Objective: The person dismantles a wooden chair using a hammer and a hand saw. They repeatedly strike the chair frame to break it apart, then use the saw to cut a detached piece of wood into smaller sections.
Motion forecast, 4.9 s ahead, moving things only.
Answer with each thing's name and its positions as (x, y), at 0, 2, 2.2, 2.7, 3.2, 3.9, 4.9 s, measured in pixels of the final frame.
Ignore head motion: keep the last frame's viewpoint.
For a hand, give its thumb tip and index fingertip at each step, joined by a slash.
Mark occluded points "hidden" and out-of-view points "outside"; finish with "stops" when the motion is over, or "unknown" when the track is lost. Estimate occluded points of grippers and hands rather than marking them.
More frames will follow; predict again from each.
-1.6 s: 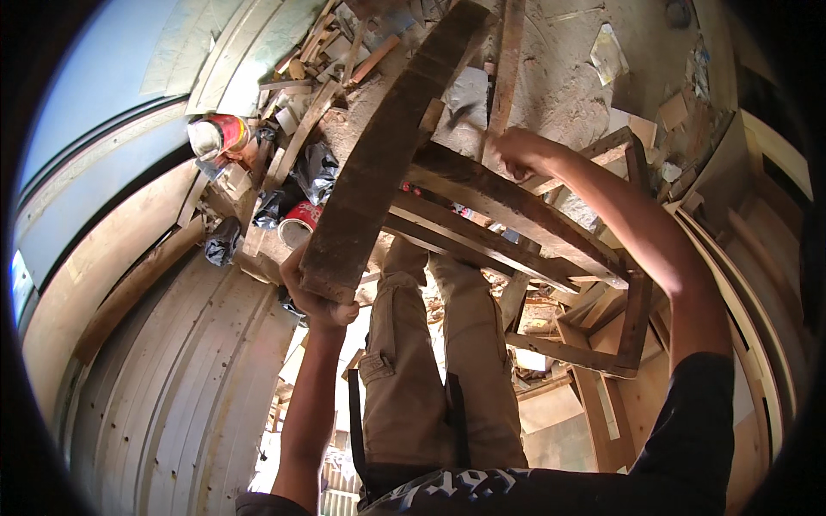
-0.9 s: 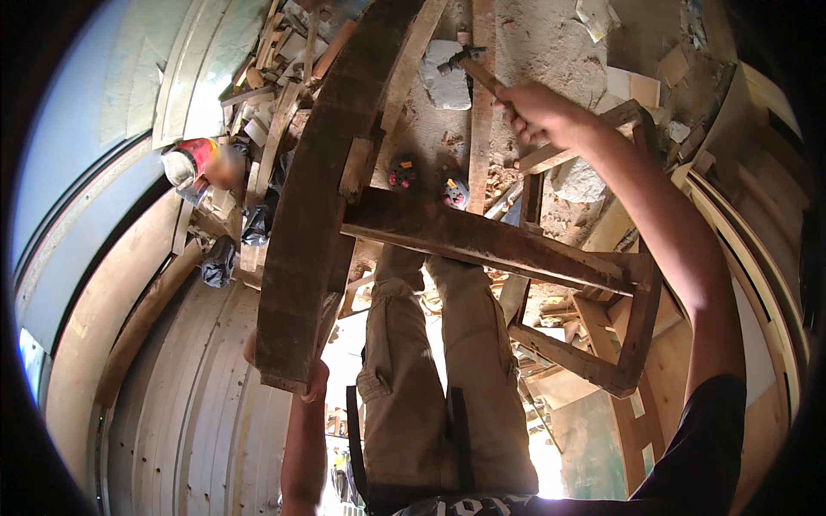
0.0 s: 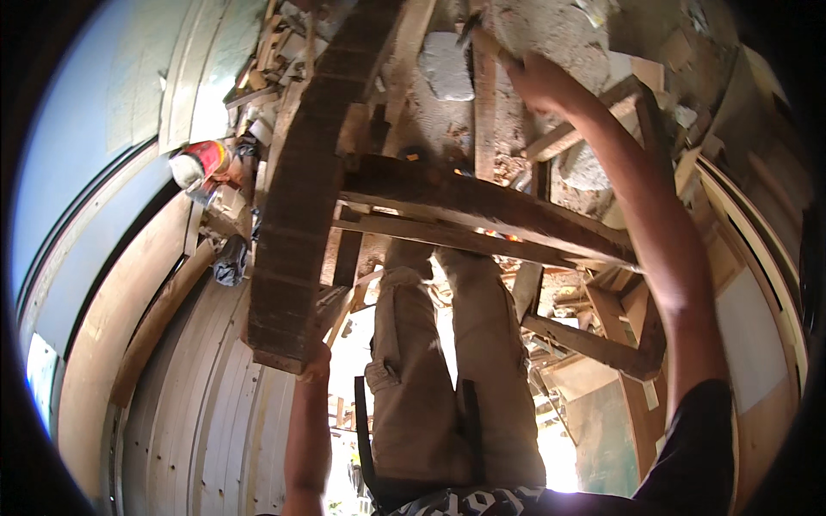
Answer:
wooden chair frame: (445, 236) (556, 169) stops
claw hammer with wooden handle: (494, 49) (450, 283) (452, 278) (507, 271) (608, 374) (655, 479) (658, 515)
wooden rail with tenon ends: (484, 206) (498, 114) (543, 106) (564, 18) hidden hidden hidden
left hand: (298, 370)/(267, 308) (498, 139)/(484, 92) (535, 137)/(501, 103) (526, 76)/(493, 39) unknown
right hand: (498, 61)/(515, 78) (438, 309)/(442, 311) (436, 306)/(441, 306) (484, 304)/(485, 307) (562, 415)/(555, 409) (585, 510)/(597, 472) outside/(618, 511)

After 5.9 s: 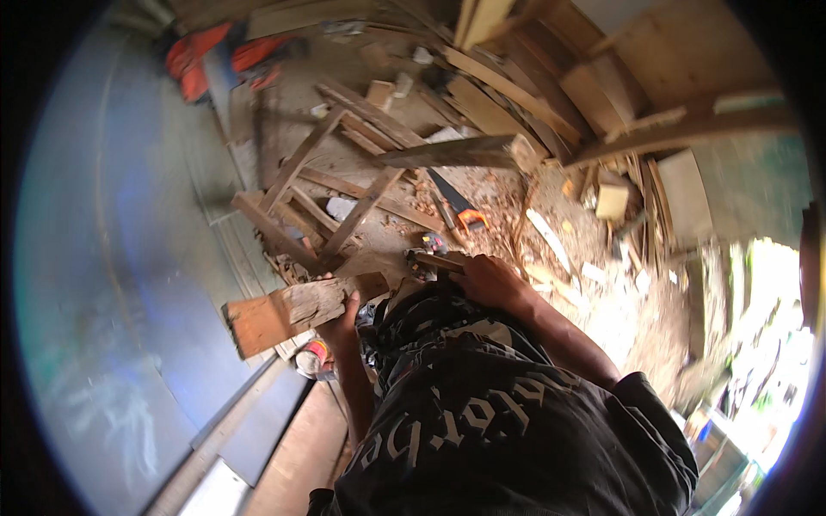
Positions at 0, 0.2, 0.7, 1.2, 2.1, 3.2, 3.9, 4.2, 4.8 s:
claw hammer with wooden handle: (439, 263) (460, 288) (450, 307) (526, 292) (494, 213) stops
wooden rail with tenon ends: (310, 307) (302, 301) (312, 280) (368, 276) (427, 237) (427, 247) (440, 228) (450, 243) (449, 250)
machete with wooden handle: (443, 214) (443, 214) (443, 214) (443, 214) (443, 214) (445, 204) (468, 211) (455, 218) (428, 244)
left hand: (353, 294)/(324, 278) (341, 299)/(314, 274) (352, 294)/(326, 258) (408, 290)/(387, 258) (447, 250)/(434, 231) (434, 247)/(421, 237) (447, 224)/(425, 214) (436, 247)/(424, 229) (432, 260)/(428, 254)
right hand: (452, 276)/(464, 274) (453, 309)/(467, 311) (442, 323)/(458, 327) (517, 321)/(521, 320) (493, 230)/(496, 227) (450, 225)/(455, 222) (469, 241)/(473, 238) (461, 252)/(462, 254) (447, 275)/(451, 273)

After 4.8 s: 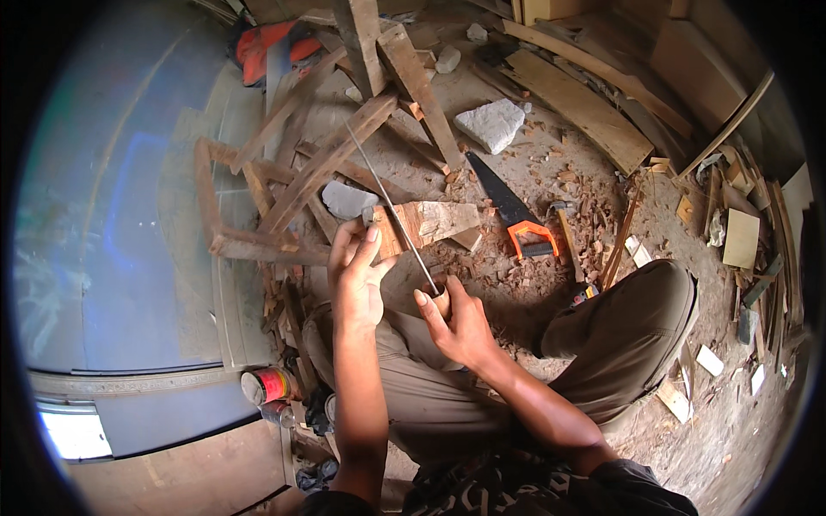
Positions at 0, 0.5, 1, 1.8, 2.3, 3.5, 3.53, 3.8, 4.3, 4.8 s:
machete with wooden handle: (400, 222) (392, 210) (399, 200) (398, 198) (441, 162) (422, 214) (404, 207) (480, 173) (414, 207) (416, 171)
left hand: (367, 231)/(370, 221) (363, 229)/(367, 223) (375, 233)/(379, 222) (382, 229)/(384, 220) (376, 225)/(379, 224) (394, 231)/(392, 227) (390, 229)/(388, 225) (401, 226)/(399, 220) (386, 221)/(384, 214) (395, 228)/(389, 223)
right hand: (418, 297)/(439, 299) (421, 293)/(440, 299) (431, 295)/(449, 291) (431, 309)/(448, 304) (431, 314)/(450, 306) (433, 301)/(453, 309) (432, 296)/(454, 307) (442, 309)/(460, 308) (434, 297)/(453, 302) (434, 322)/(456, 316)

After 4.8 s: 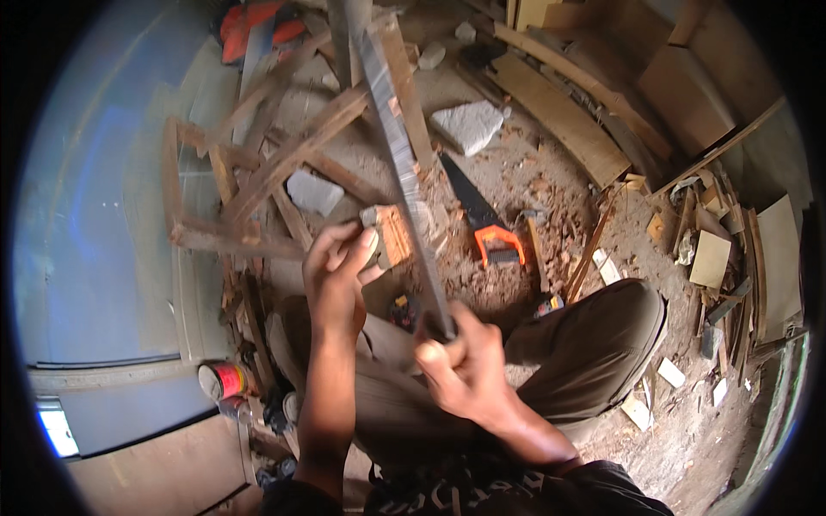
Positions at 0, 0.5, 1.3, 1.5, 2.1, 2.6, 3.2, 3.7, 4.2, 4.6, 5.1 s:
wooden rail with tenon ends: (398, 232) (409, 229) (413, 234) (414, 236) (403, 231) (415, 231) (398, 228) (391, 234) (404, 224) (410, 227) (427, 227)
machete with wooden handle: (405, 181) (391, 207) (399, 211) (493, 170) (404, 188) (422, 205) (454, 166) (399, 213) (424, 177) (426, 179) (417, 214)
left hand: (365, 231)/(358, 225) (362, 237)/(359, 228) (380, 239)/(370, 225) (383, 236)/(372, 223) (367, 234)/(357, 222) (380, 234)/(368, 220) (365, 231)/(352, 218) (376, 233)/(359, 211) (379, 226)/(368, 220) (377, 220)/(369, 216) (388, 230)/(374, 214)
right hand: (405, 338)/(427, 330) (405, 316)/(427, 323) (412, 315)/(432, 322) (417, 323)/(437, 326) (410, 323)/(429, 330) (421, 322)/(436, 320) (421, 327)/(430, 316) (417, 323)/(425, 319) (424, 321)/(434, 319) (426, 322)/(436, 317) (431, 319)/(441, 319)

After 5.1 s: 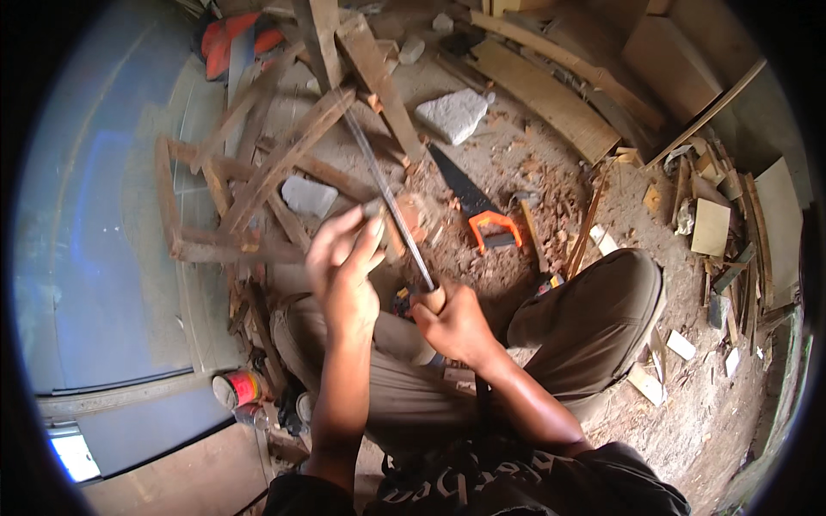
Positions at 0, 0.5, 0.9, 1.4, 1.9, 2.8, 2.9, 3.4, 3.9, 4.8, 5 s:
wooden rail with tenon ends: (403, 221) (389, 225) (398, 233) (396, 231) (382, 231) (376, 243) (377, 235) (358, 238) (378, 243) (352, 183) (349, 195)
machete with wooden handle: (394, 209) (388, 213) (420, 174) (392, 212) (382, 204) (398, 207) (399, 205) (499, 224) (448, 204) (472, 186) (438, 197)
left hand: (365, 228)/(352, 214) (360, 231)/(347, 217) (383, 236)/(369, 223) (365, 237)/(352, 225) (355, 239)/(341, 223) (382, 246)/(362, 221) (391, 242)/(365, 215) (333, 271)/(317, 246) (378, 275)/(365, 249) (318, 175)/(311, 159) (288, 181)/(301, 172)
right hand: (418, 308)/(429, 308) (413, 310)/(423, 307) (425, 315)/(431, 309) (422, 308)/(432, 312) (412, 318)/(421, 311) (405, 311)/(421, 323) (401, 307)/(419, 318) (473, 255)/(471, 266) (447, 250)/(427, 273) (446, 252)/(447, 246) (425, 270)/(428, 262)

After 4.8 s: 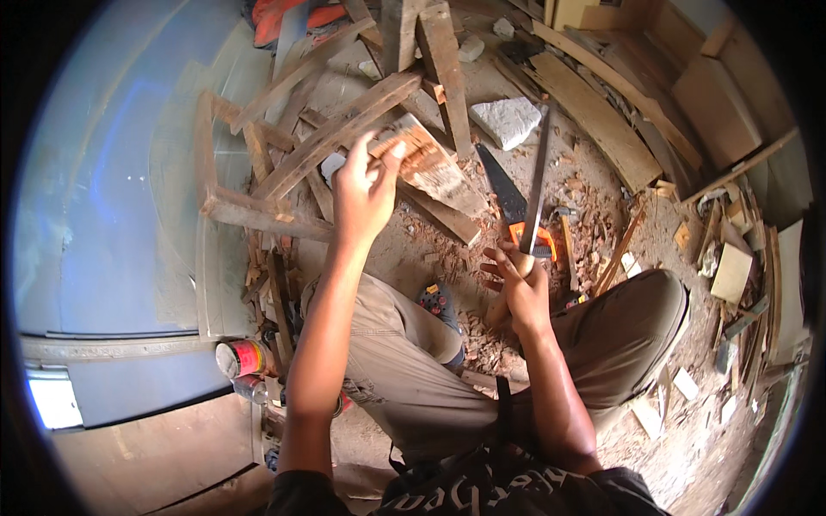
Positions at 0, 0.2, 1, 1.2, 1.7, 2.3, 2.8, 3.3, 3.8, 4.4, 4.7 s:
wooden rail with tenon ends: (426, 165) (419, 176) (431, 182) (426, 179) (432, 180) (425, 182) (438, 186) (446, 185) (446, 194) (438, 192) (431, 192)
machete with wooden handle: (536, 193) (501, 197) (422, 211) (459, 157) (466, 139) (433, 167) (432, 148) (433, 159) (443, 161) (511, 133) (427, 168)
left hand: (394, 149)/(385, 132) (360, 148)/(371, 143) (381, 161)/(376, 156) (396, 162)/(388, 157) (399, 166)/(400, 164) (400, 172)/(406, 166) (413, 173)/(419, 168) (413, 174)/(420, 172) (416, 185)/(418, 181) (400, 183)/(401, 174) (394, 180)/(398, 171)
right hand: (500, 253)/(499, 248) (477, 267)/(479, 261) (433, 296)/(445, 292) (453, 297)/(454, 282) (461, 268)/(456, 275) (447, 260)/(453, 280) (452, 248)/(448, 272) (451, 257)/(459, 274) (465, 253)/(465, 277) (493, 271)/(477, 285) (447, 262)/(457, 283)

